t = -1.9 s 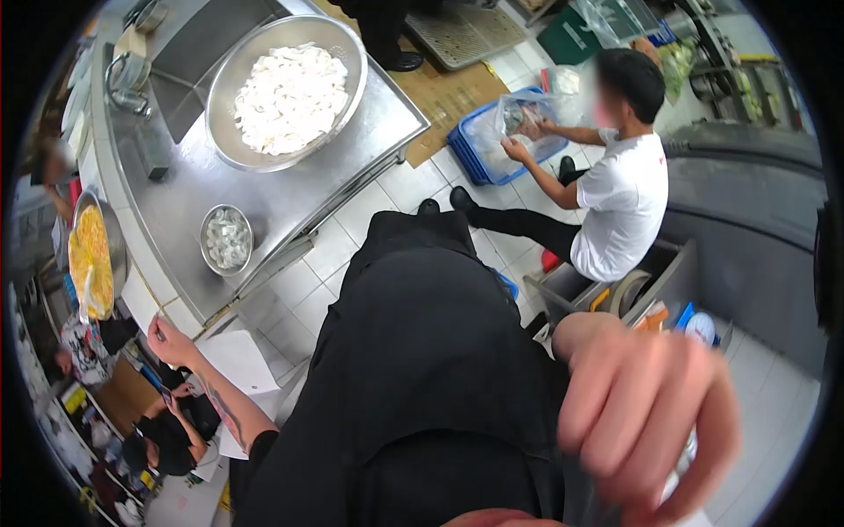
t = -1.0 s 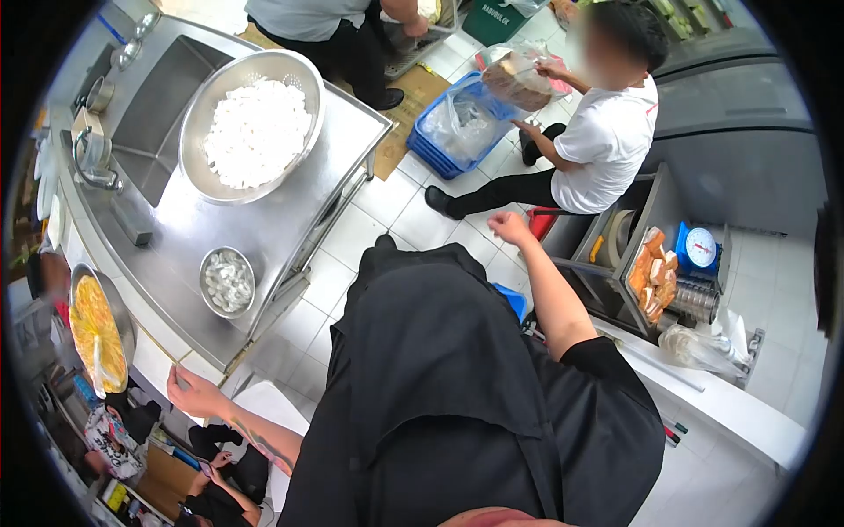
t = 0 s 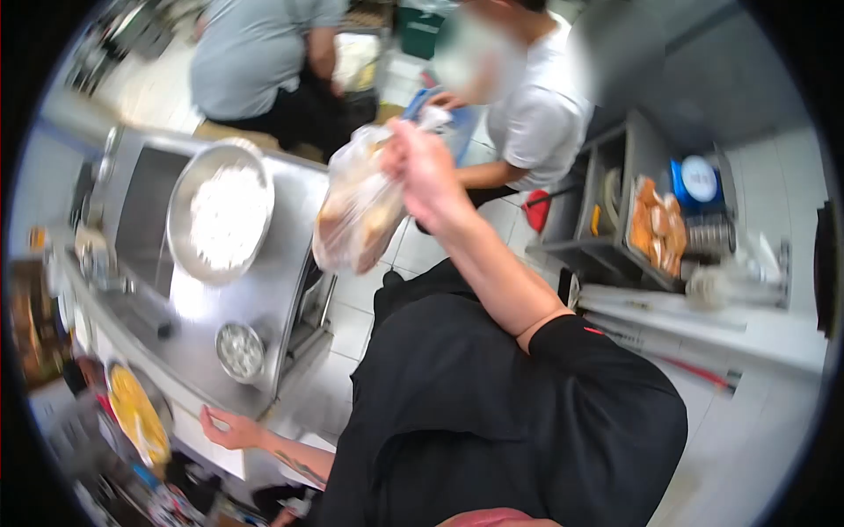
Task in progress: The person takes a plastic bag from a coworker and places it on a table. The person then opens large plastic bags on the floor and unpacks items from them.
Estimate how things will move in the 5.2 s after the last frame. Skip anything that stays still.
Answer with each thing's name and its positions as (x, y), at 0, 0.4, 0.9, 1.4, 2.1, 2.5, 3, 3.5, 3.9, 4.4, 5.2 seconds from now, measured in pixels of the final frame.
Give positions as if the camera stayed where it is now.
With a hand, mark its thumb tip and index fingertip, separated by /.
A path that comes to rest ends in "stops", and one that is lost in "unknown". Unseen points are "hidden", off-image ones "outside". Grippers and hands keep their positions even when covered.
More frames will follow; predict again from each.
clear plastic bag of brown meat: (361, 204) (656, 215) (719, 170) (676, 144) (663, 151) stops
left hand: (210, 408)/(203, 405) (307, 262)/(307, 253) (407, 207)/(407, 204) (393, 262)/(389, 263) (386, 317)/(383, 312) (296, 382)/(290, 371) (221, 451)/(211, 446) (215, 441)/(207, 438) stops
right hand: (397, 115)/(399, 146) (613, 158)/(614, 196) (728, 126)/(729, 148) (673, 175)/(674, 172) (504, 239)/(508, 234) (403, 259)/(393, 258) (457, 268)/(450, 263) (494, 300)/(484, 295) (490, 287)/(478, 282) (488, 306)/(483, 299) (476, 301)/(470, 295)

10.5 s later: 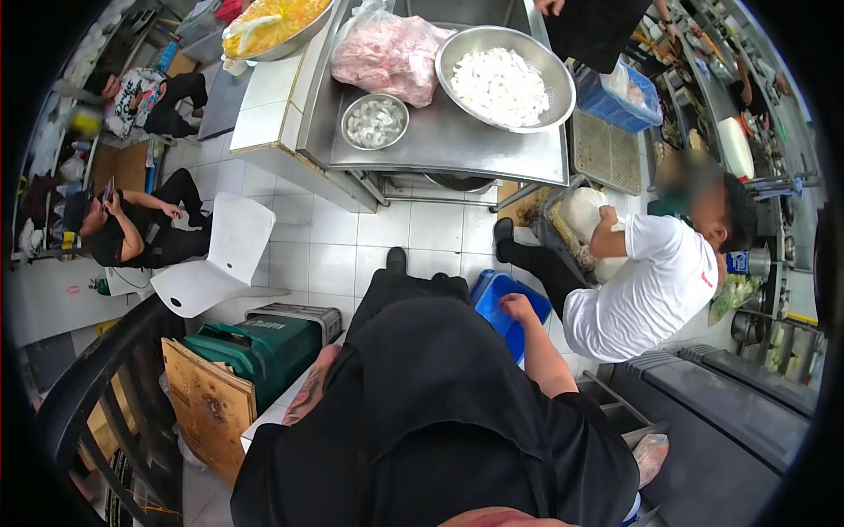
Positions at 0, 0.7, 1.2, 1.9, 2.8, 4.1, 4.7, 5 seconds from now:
large white filled plastic bag: (582, 213) (582, 213) (582, 213) (582, 213) (582, 213) (545, 156) (633, 246) (633, 246)
large steel colander of white food pieces: (505, 79) (505, 79) (505, 79) (505, 79) (505, 79) (505, 79) (513, 55) (506, 76)
left hand: (343, 347)/(342, 345) (265, 105)/(266, 90) (273, 107)/(272, 92) (277, 106)/(278, 94) (280, 105)/(282, 95) stops
right hand: (504, 302)/(500, 299) (462, 305)/(463, 298) (467, 268)/(472, 256) (436, 205)/(446, 187) (543, 182)/(569, 175) (580, 157)/(589, 154) (493, 96)/(493, 86) (493, 122)/(493, 112)

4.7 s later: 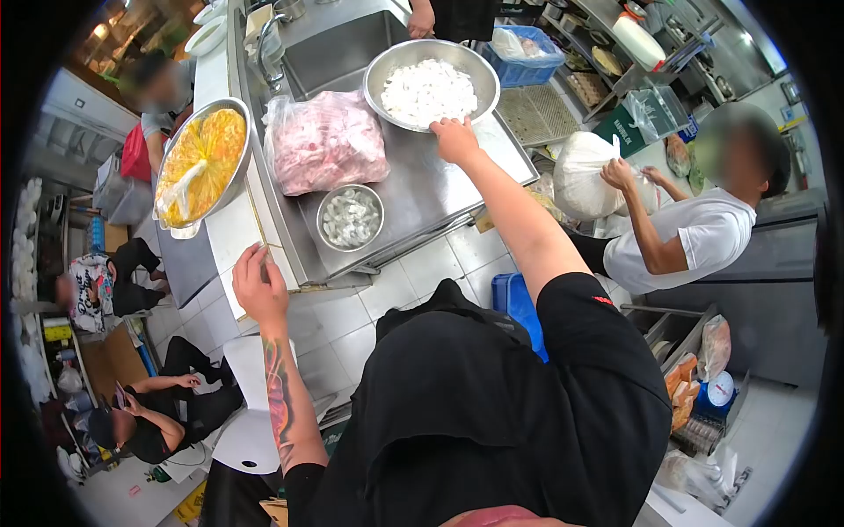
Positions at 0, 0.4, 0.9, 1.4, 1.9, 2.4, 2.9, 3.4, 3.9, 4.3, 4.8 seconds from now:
large steel colander of white food pieces: (431, 86) (442, 110) stops
left hand: (268, 259)/(265, 248) (270, 259)/(268, 246) (278, 257)/(274, 245) (277, 248)/(273, 238) (277, 248)/(273, 240) (275, 251)/(272, 243) (283, 245)/(278, 236) (504, 218)/(508, 212) (546, 199)/(545, 197) (573, 199)/(574, 200) (559, 248)/(557, 252)
right hand: (442, 138)/(436, 128) (459, 165)/(453, 154) (616, 177)/(616, 176) (656, 312)/(651, 317) (695, 225)/(695, 239) (530, 331)/(533, 336) (535, 325)/(535, 325) (580, 299)/(579, 297) (558, 312)/(558, 309) (564, 306)/(566, 306) (552, 328)/(558, 321)

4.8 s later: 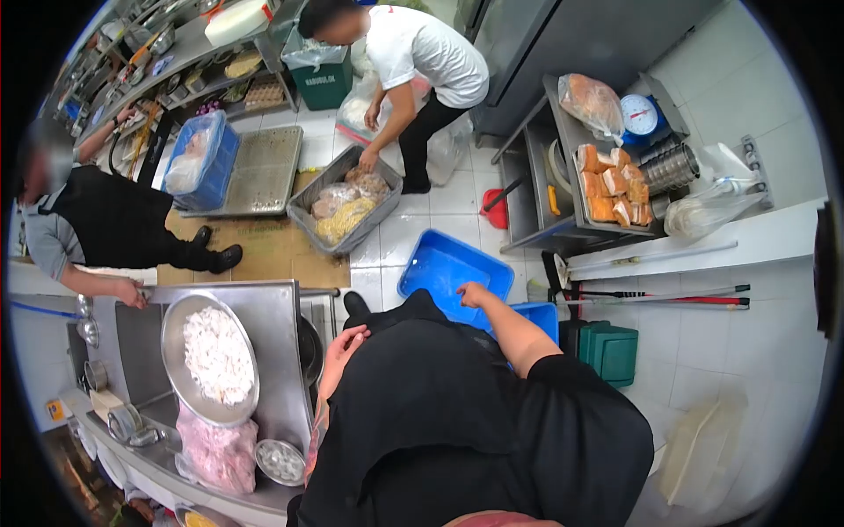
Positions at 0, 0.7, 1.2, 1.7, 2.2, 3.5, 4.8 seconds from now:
left hand: (359, 332)/(365, 326) (422, 383)/(432, 369) (409, 396)/(425, 396) (334, 404)/(350, 401) (324, 404)/(341, 402) (342, 385)/(359, 386) (346, 389)/(362, 392)
right hand: (460, 303)/(457, 289) (473, 335)/(467, 320) (382, 336)/(373, 324) (481, 348)/(481, 340) (425, 319)/(422, 306) (449, 329)/(456, 338) (449, 338)/(457, 344)

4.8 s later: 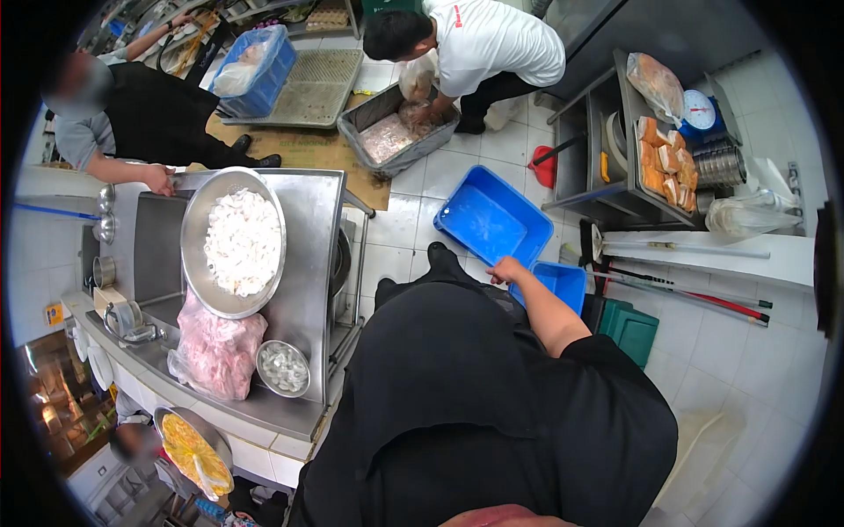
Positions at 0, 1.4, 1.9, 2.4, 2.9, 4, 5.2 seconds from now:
left hand: (377, 289)/(392, 298) (378, 290)/(390, 301) (379, 289)/(391, 301) (398, 276)/(414, 285) (454, 235)/(470, 251) (360, 177)/(377, 186) (395, 220)/(400, 241)
right hand: (486, 268)/(493, 275) (482, 268)/(485, 265) (479, 269)/(481, 269) (473, 274)/(475, 274) (499, 257)/(505, 259) (442, 13)/(453, 13) (484, 312)/(484, 317)

